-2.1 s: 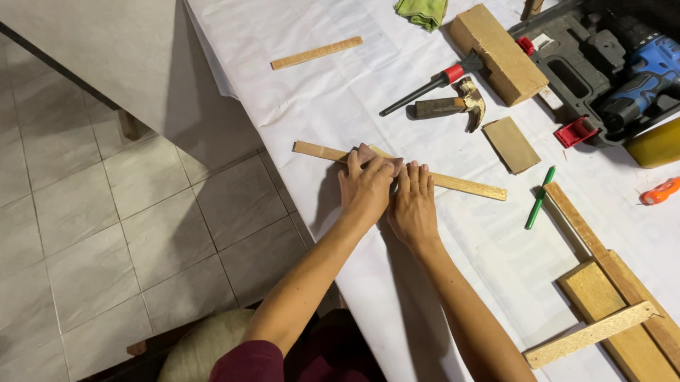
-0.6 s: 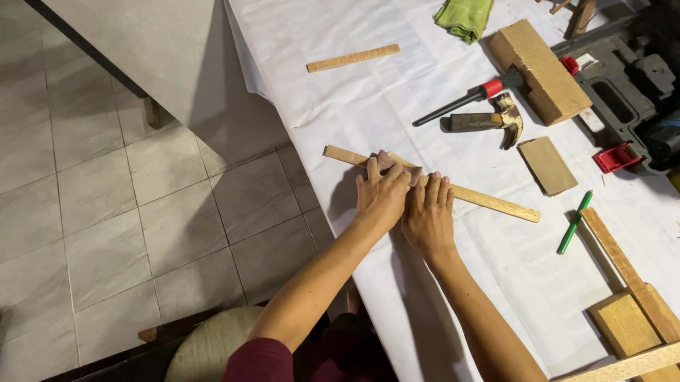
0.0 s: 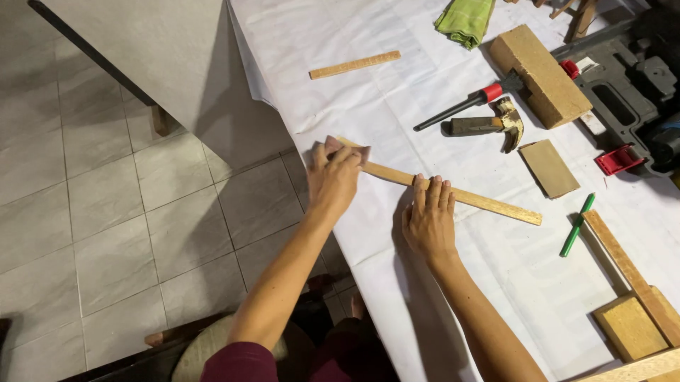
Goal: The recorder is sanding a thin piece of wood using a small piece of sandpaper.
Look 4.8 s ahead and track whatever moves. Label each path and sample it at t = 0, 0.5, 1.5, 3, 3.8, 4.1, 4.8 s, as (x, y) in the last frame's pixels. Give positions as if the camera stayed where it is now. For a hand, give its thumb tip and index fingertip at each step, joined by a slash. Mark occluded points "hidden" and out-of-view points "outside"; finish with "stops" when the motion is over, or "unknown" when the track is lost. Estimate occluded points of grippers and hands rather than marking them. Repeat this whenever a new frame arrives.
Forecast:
long thin wooden strip: (433, 187) (424, 185) (426, 187) (429, 187) (424, 190) (423, 189) (420, 195)
reddish-brown sandpaper piece: (346, 152) (332, 150) (328, 151) (340, 155) (331, 156) (352, 149) (420, 186)
left hand: (358, 171)/(359, 162) (346, 168)/(345, 160) (338, 166)/(338, 159) (354, 176)/(354, 168) (345, 173)/(344, 163) (351, 159)/(350, 149) (402, 179)/(400, 172)
right hand: (410, 207)/(424, 175) (407, 206)/(419, 174) (406, 208)/(415, 174) (408, 211)/(422, 177) (405, 213)/(419, 179) (405, 211)/(420, 181) (391, 217)/(432, 177)

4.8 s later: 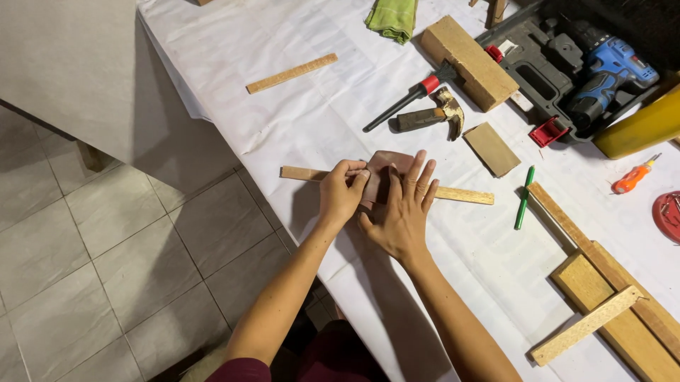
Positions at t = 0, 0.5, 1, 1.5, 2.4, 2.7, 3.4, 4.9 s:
long thin wooden strip: (387, 186) (382, 183) (373, 181) (369, 180) (368, 177) (368, 178) (370, 183) (372, 183)
reddish-brown sandpaper piece: (386, 176) (388, 179) (438, 188) (391, 182) (397, 181) (475, 190) (476, 193) (419, 190)
left hand: (366, 172)/(363, 165) (356, 180)/(364, 174) (358, 179)/(358, 177) (358, 177)/(359, 176) (357, 175)/(357, 171) (357, 177)/(354, 178) (357, 185)/(358, 176) (367, 183)/(367, 180)
right hand: (362, 213)/(395, 166) (349, 204)/(374, 169) (394, 212)/(428, 174) (363, 205)/(375, 173) (373, 202)/(380, 174) (451, 206)/(459, 178) (445, 208)/(455, 181) (394, 210)/(399, 180)

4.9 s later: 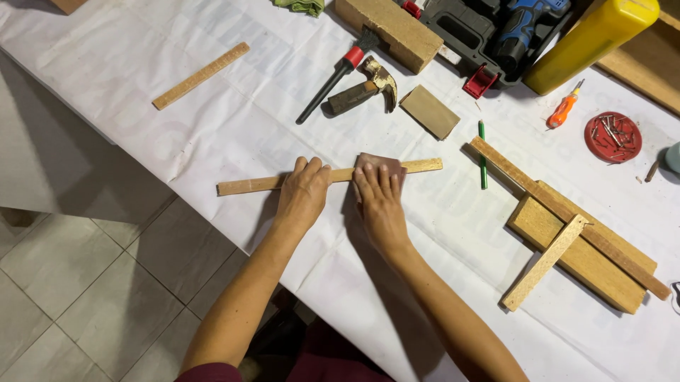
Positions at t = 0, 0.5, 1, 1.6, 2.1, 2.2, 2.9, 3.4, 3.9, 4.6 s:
long thin wooden strip: (331, 176) (342, 178) (371, 171) (369, 174) stops
reddish-brown sandpaper piece: (379, 173) (432, 168) (410, 170) (405, 171) (473, 182) (472, 180) (475, 181) (427, 172) stops
left hand: (326, 178)/(326, 174) (332, 176)/(343, 175) (360, 170)/(368, 171) (363, 171)/(368, 171) (356, 170)/(364, 172) stops
right hand: (360, 198)/(358, 167) (408, 194)/(417, 161) (383, 190)/(390, 161) (381, 194)/(386, 163) (442, 196)/(454, 169) (437, 200)/(450, 170) (443, 196)/(454, 168) (402, 195)/(406, 165) stops

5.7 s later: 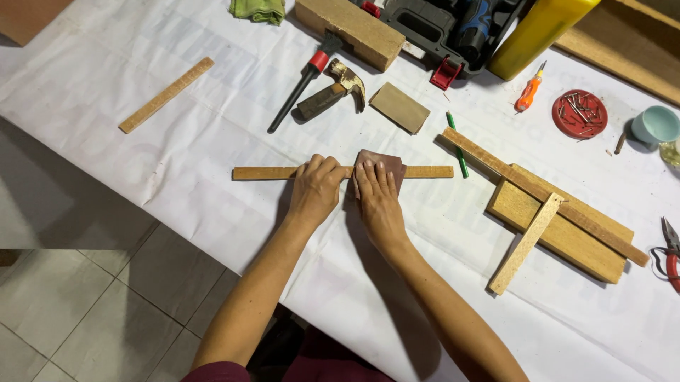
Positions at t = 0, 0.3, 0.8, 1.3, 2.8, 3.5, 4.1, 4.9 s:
reddish-brown sandpaper piece: (378, 171) (439, 166) (379, 173) (430, 168) (354, 168) (339, 173) (342, 166) (332, 167)
left hand: (339, 176)/(345, 175) (338, 173)/(344, 171) (339, 174)/(345, 174) (337, 175)/(345, 175) (329, 184)/(344, 162) (356, 190)/(331, 161) (354, 181)/(343, 162) (343, 185)/(334, 164)
right hand: (360, 193)/(362, 163) (417, 186)/(423, 158) (361, 196)/(361, 168) (409, 190)/(411, 157) (365, 202)/(373, 158) (374, 189)/(358, 168) (365, 186)/(356, 171) (363, 188)/(347, 172)

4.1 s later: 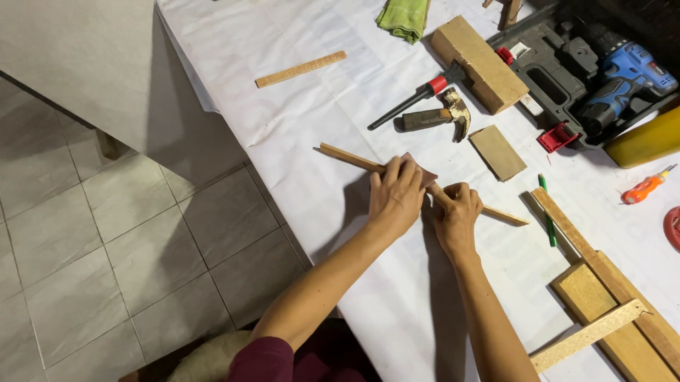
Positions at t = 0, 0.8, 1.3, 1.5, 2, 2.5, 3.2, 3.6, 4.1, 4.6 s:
reddish-brown sandpaper piece: (414, 173) (405, 171) (354, 149) (407, 170) (353, 146) (384, 159) (378, 160) (334, 155) (406, 177) (334, 145)
left hand: (421, 190)/(417, 169) (408, 191)/(407, 169) (364, 164)/(357, 145) (408, 189)/(408, 166) (359, 162)/(355, 144) (383, 179)/(386, 157) (377, 176)/(378, 155) (342, 167)/(340, 155) (409, 193)/(408, 173) (336, 161)/(334, 144)
right hand: (429, 200)/(427, 182) (426, 201)/(417, 180) (432, 201)/(418, 177) (435, 199)/(421, 177) (426, 190)/(420, 175) (422, 199)/(421, 173) (422, 194)/(421, 173) (429, 198)/(417, 178) (430, 206)/(417, 178) (424, 187)/(415, 168)

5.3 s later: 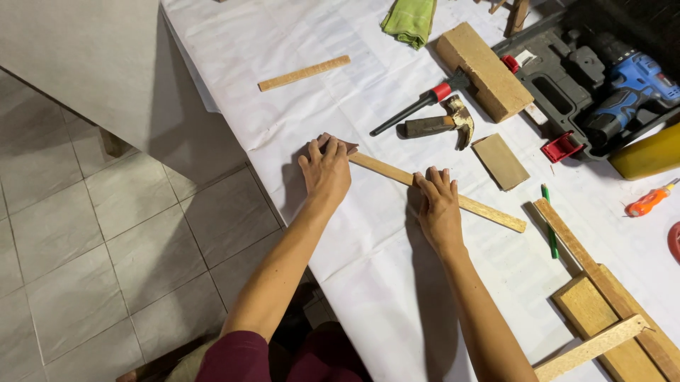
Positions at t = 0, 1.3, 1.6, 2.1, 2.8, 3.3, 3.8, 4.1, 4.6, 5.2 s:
long thin wooden strip: (425, 185) (416, 187) (409, 185) (351, 148) (293, 83) (286, 82) (272, 83) (275, 70) stops
reddish-brown sandpaper piece: (338, 147) (389, 186) (383, 190) (326, 158) (269, 73) (268, 67) (275, 65) (330, 86) (432, 141) (521, 136)
left hand: (341, 163)/(342, 147) (382, 203)/(388, 167) (374, 204)/(384, 174) (321, 177)/(320, 139) (269, 93)/(262, 56) (267, 82)/(257, 50) (273, 83)/(265, 40) (330, 104)/(324, 44) (430, 157)/(436, 122) (503, 155)/(526, 128)
right hand: (427, 193)/(416, 173) (416, 202)/(413, 178) (405, 200)/(403, 178) (352, 156)/(331, 137) (298, 80)/(273, 61) (291, 79)/(274, 61) (299, 78)/(277, 51) (351, 107)/(336, 70) (437, 167)/(440, 128) (521, 158)/(533, 125)

